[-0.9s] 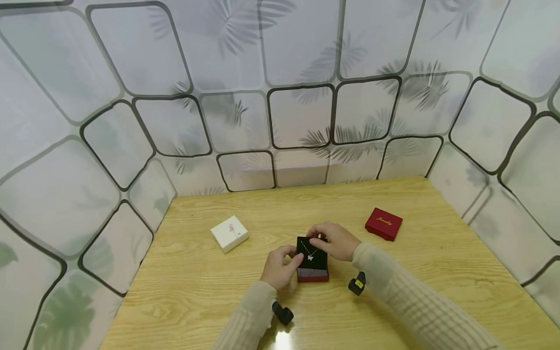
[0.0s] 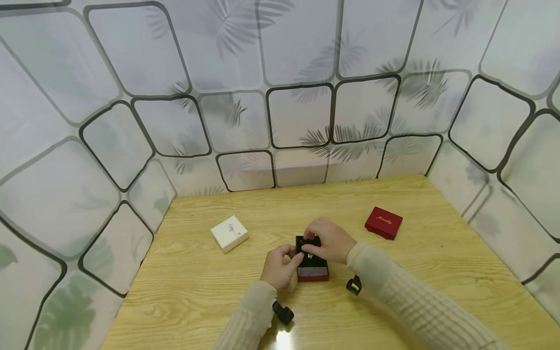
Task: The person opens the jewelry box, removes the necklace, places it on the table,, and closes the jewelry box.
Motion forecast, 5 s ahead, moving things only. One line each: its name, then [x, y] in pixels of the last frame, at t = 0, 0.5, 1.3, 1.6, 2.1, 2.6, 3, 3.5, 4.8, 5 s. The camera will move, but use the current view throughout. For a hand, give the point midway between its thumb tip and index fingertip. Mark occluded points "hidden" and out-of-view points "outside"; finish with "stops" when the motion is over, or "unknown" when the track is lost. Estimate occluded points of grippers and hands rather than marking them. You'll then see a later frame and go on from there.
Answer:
thin chain necklace with pendant: [310, 255] [309, 255] [311, 255] [312, 253] [314, 250] [319, 249] [320, 248] [321, 247] [319, 242] [318, 243]
right hand: [304, 244] [304, 245] [306, 241] [306, 239] [306, 235] [308, 232] [311, 229] [315, 231] [316, 223] [311, 225]

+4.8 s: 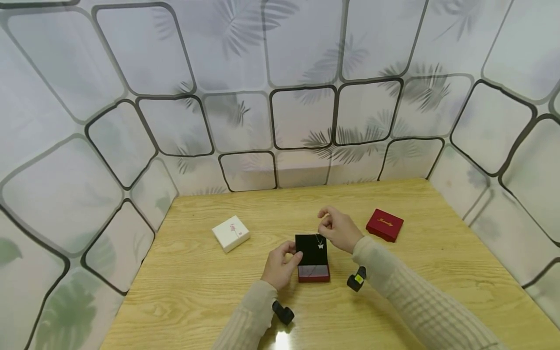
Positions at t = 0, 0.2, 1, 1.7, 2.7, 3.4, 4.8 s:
thin chain necklace with pendant: [320, 243] [320, 243] [317, 242] [318, 242] [314, 241] [316, 239] [328, 231]
right hand: [318, 223] [313, 225] [310, 233] [320, 235] [315, 239] [318, 234] [326, 220]

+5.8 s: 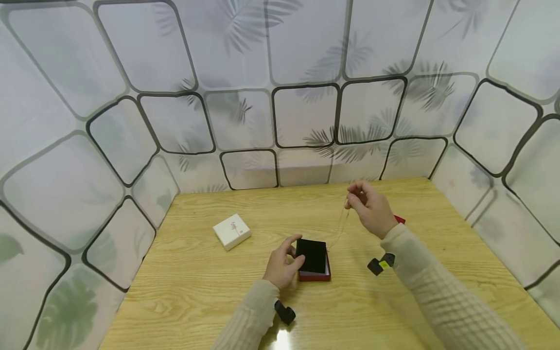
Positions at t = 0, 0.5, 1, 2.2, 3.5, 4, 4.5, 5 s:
thin chain necklace with pendant: [343, 220] [347, 218] [349, 222] [349, 240] [342, 229] [337, 229] stops
left hand: [303, 244] [305, 248] [308, 253] stops
right hand: [347, 193] [353, 185] [356, 183] [356, 212] [341, 189] [334, 189] [330, 193] [330, 195]

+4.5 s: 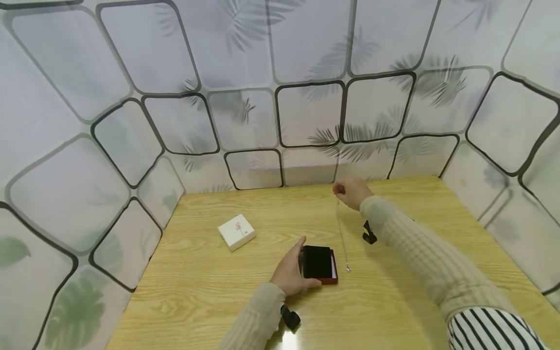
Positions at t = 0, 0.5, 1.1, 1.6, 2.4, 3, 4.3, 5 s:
right hand: [335, 194] [336, 195] [340, 199] [335, 199] [337, 197] [341, 230] [328, 265] [327, 265]

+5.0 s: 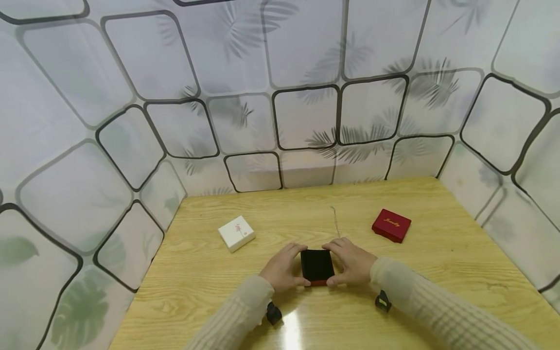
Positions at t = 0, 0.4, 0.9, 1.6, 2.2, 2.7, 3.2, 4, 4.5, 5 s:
right hand: [324, 264] [323, 264] [322, 265] [322, 265] [322, 265] [322, 265] [327, 255] [392, 224] [399, 229] [399, 229]

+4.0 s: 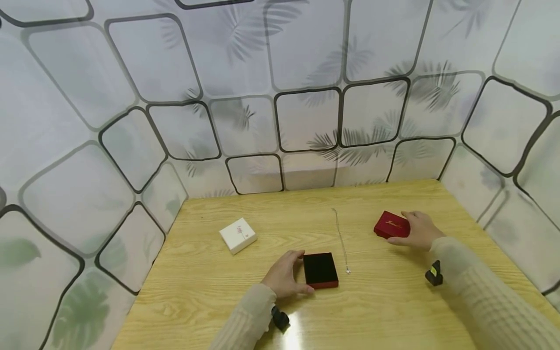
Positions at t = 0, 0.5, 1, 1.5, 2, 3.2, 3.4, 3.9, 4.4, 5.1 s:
red box lid with gold lettering: [392, 226] [393, 226] [393, 226] [389, 226] [367, 231] [331, 254] [326, 259] [322, 265] stops
right hand: [394, 226] [401, 231] [401, 231] [396, 230] [375, 234] [339, 254] [334, 257] [329, 263] stops

